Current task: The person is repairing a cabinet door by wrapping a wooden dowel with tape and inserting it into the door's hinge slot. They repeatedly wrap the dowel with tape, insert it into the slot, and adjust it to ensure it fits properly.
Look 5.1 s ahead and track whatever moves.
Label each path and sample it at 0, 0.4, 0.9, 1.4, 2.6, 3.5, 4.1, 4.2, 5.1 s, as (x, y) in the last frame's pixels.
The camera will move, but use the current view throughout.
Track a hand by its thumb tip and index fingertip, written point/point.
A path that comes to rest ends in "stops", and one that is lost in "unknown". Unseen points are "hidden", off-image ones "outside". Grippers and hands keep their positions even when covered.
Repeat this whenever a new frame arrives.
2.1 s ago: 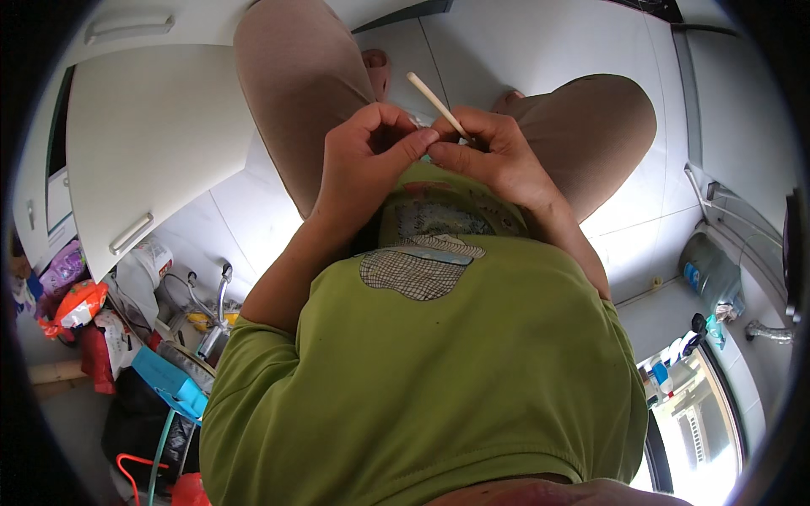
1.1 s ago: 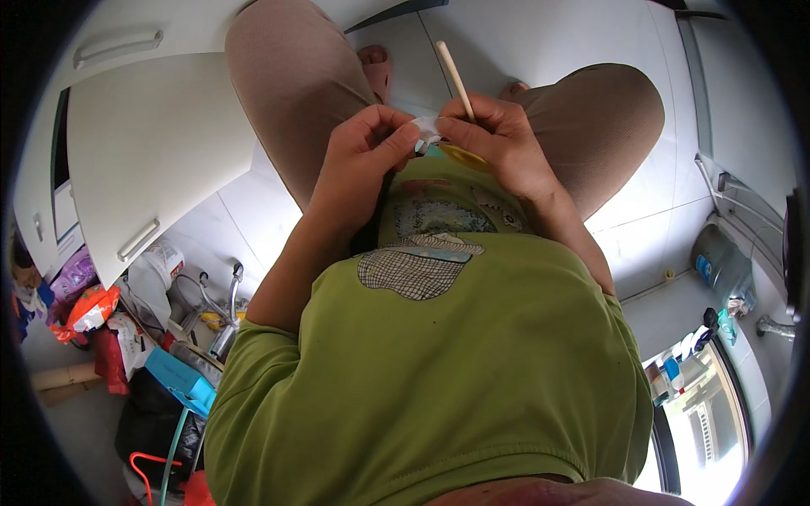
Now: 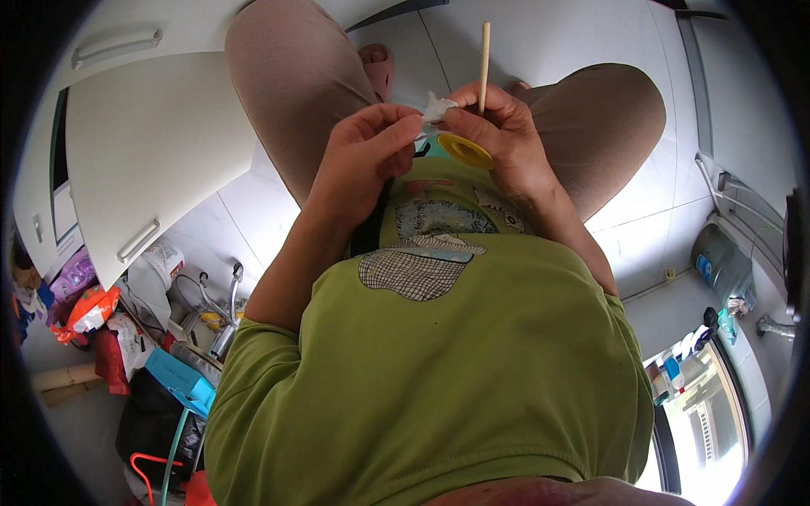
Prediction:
wooden dowel stick: (482, 101) (487, 93) (394, 104) (478, 94) stops
yellow spool of white tape: (466, 151) (468, 142) (410, 137) (412, 162) (404, 165) (402, 159) (407, 140) (407, 140) hidden
piece of white tape: (437, 109) (440, 105) (430, 97) (420, 88) (438, 121) (423, 111) (436, 121) (435, 121) (437, 111)
left hand: (412, 122)/(417, 118) (418, 123)/(421, 125) (389, 107)/(418, 107) (406, 107)/(413, 109) (399, 115)/(408, 125) (410, 113)/(414, 119) (427, 126)/(417, 120) (426, 125)/(417, 118) (422, 130)/(420, 127)
right hand: (452, 114)/(446, 109) (460, 99)/(452, 99) (377, 156)/(406, 109) (444, 103)/(439, 105) (462, 90)/(462, 107) (436, 95)/(446, 105) (440, 102)/(461, 109) (440, 102)/(460, 110) (427, 114)/(431, 124)

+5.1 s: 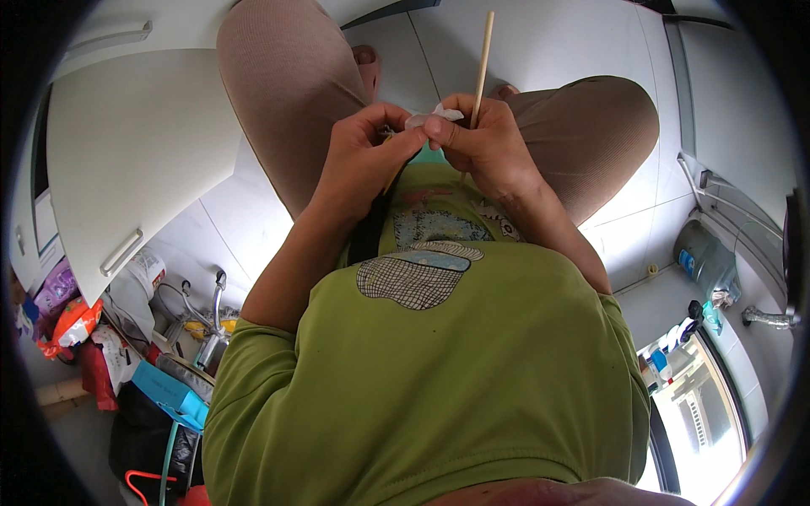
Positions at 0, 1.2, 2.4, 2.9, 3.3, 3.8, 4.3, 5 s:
wooden dowel stick: (478, 101) (470, 128) (479, 93) (455, 117) (496, 93) (490, 92) (449, 129) (427, 70)
yellow spool of white tape: hidden hidden (398, 175) (397, 175) (401, 201) (397, 203) (386, 220) (316, 206)
piece of white tape: (438, 116) (448, 151) (445, 112) (423, 124) (465, 113) (463, 129) (441, 153) (413, 94)
left hand: (422, 135)/(418, 132) (396, 125)/(391, 122) (418, 134)/(417, 126) (412, 129)/(415, 125) (414, 156)/(424, 164) (408, 155)/(424, 158) (394, 189)/(410, 171) (340, 259)/(310, 155)
right hand: (429, 120)/(430, 129) (438, 164)/(432, 165) (439, 117)/(436, 117) (423, 121)/(435, 114) (447, 111)/(457, 109) (449, 140)/(426, 113) (427, 168)/(431, 163) (396, 102)/(399, 103)

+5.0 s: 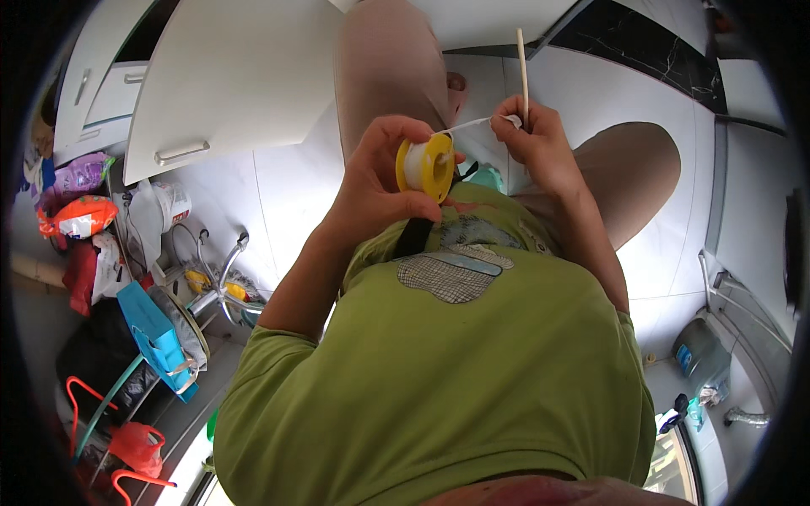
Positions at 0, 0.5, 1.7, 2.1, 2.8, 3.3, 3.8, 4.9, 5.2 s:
wooden dowel stick: (526, 105) (529, 94) (504, 78) (483, 64) (473, 62) (471, 62) (475, 64) (559, 42) (607, 70)
yellow spool of white tape: (425, 168) (440, 183) (141, 71) (69, 93) hidden hidden hidden hidden hidden
piece of white tape: (510, 120) (513, 106) (490, 84) (472, 83) (463, 78) (460, 77) (463, 77) (520, 48) (571, 63)
white drawer with metal handle: (91, 70) (91, 70) (91, 70) (126, 22) (129, 34) (134, 31) (133, 39) (98, 45) (98, 45)
left hand: (433, 217)/(430, 129) (452, 251)/(439, 119) (148, 89)/(126, 64) (70, 80)/(66, 100) unknown
right hand: (495, 122)/(497, 124) (495, 107)/(498, 107) (469, 87)/(473, 89) (455, 87)/(461, 86) (448, 82)/(452, 83) (441, 81)/(447, 82) (445, 80)/(450, 82) (500, 44)/(510, 49) (549, 63)/(557, 70)

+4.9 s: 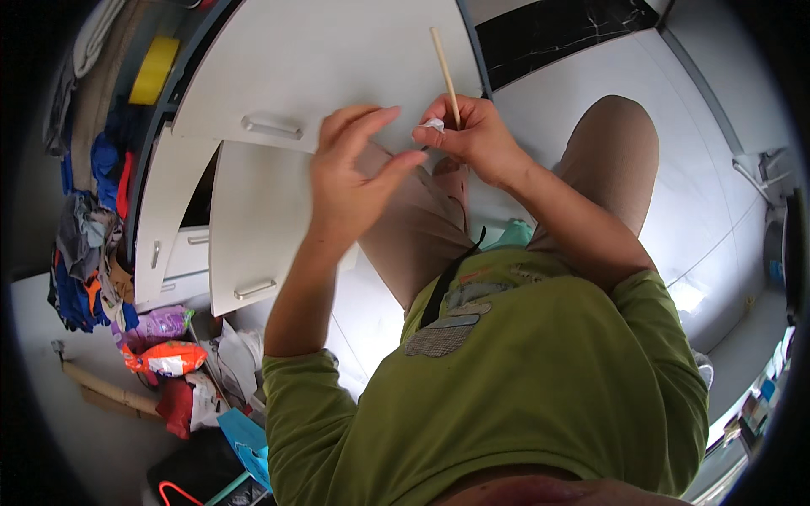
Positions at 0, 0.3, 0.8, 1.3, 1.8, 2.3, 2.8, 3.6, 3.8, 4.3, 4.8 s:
wooden dowel stick: (453, 101) (486, 95) (516, 54) (539, 48) (537, 45) (538, 45) (550, 52) (533, 51) (502, 60) stops
piece of white tape: (433, 125) (458, 113) (467, 67) (489, 58) (505, 51) (489, 52) (500, 58) (488, 42) (473, 32) (457, 22) (458, 20)
left hand: (401, 144)/(392, 112) (448, 105)/(446, 107) (452, 52)/(461, 62) (484, 41)/(485, 50) (496, 47)/(497, 54) (484, 41)/(483, 39) (498, 61)/(497, 60) (474, 32)/(478, 34) (459, 24)/(462, 25) (443, 15)/(447, 16) (439, 14)/(448, 15)
right hand: (418, 132)/(427, 130) (444, 125)/(456, 124) (478, 69)/(478, 70) (500, 55)/(505, 60) (504, 54)/(509, 58) (505, 56)/(509, 60) (516, 58)/(519, 58) (514, 52)/(511, 61) (509, 65)/(504, 71) (504, 69)/(502, 73) (503, 68)/(503, 72)

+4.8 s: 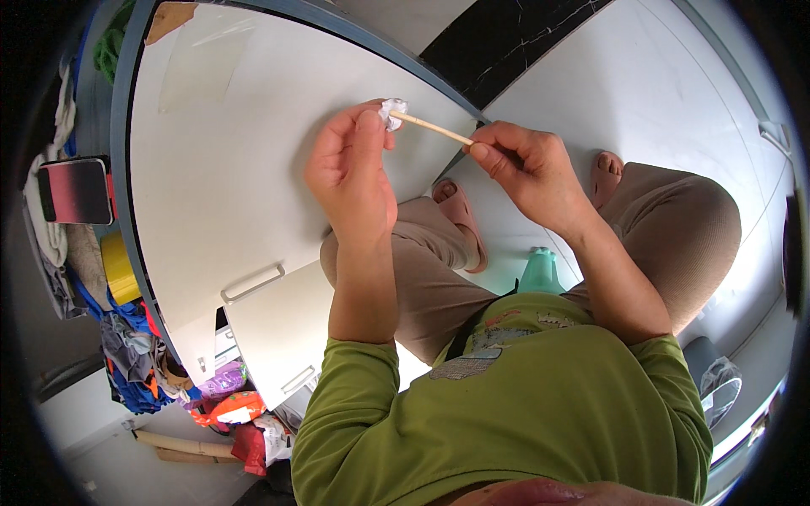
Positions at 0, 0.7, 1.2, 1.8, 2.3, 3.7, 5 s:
wooden dowel stick: (468, 142) (464, 141) (433, 155) (335, 109) (279, 35) (266, 20) (237, 48)
piece of white tape: (392, 113) (406, 123) (373, 118) (240, 93) (160, 39) (176, 3) (146, 30)
left hand: (362, 118)/(377, 109) (394, 123)/(384, 101) (384, 130)/(395, 108) (243, 103)/(282, 72) (211, 77)/(178, 56) (220, 63)/(171, 52) (102, 53)/(91, 52)
right hand: (477, 150)/(478, 150) (463, 152)/(468, 144) (441, 161)/(436, 161) (355, 113)/(347, 116) (321, 44)/(305, 30) (300, 43)/(298, 12) (304, 71)/(274, 28)

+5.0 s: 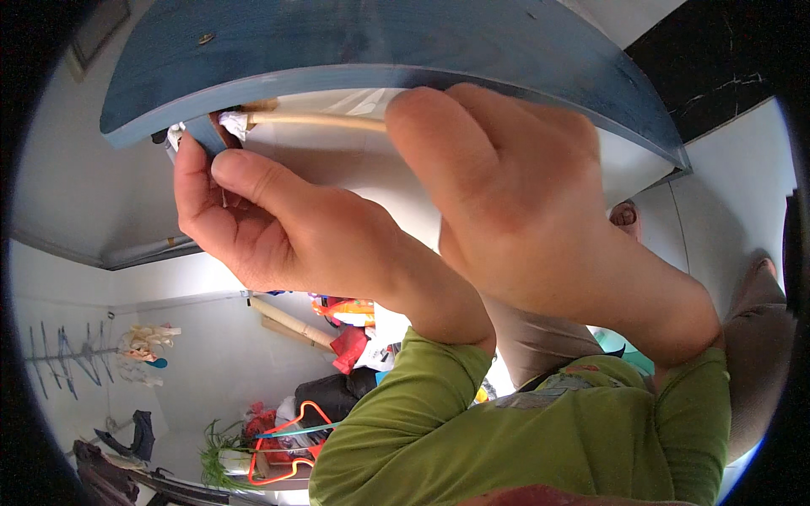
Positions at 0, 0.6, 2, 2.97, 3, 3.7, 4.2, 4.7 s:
wooden dowel stick: (373, 125) (376, 115) (401, 109) (407, 98) (408, 98) (407, 106) (399, 102) (403, 99)
piece of white tape: (234, 124) (238, 123) (258, 102) (274, 93) (275, 92) (273, 100) (270, 93) (278, 92)
left hand: (193, 157)/(181, 134) (213, 168)/(196, 137) (228, 147)/(195, 131) (236, 143)/(196, 125) (236, 143)/(197, 124) (235, 147)/(196, 131) (226, 146)/(192, 123) (234, 141)/(203, 123)
right hand: (469, 152)/(418, 107) (435, 134)/(404, 113) (496, 141)/(497, 127) (508, 132)/(515, 126) (509, 132)/(516, 126) (498, 142)/(513, 131) (482, 144)/(496, 138) (496, 140)/(506, 124)

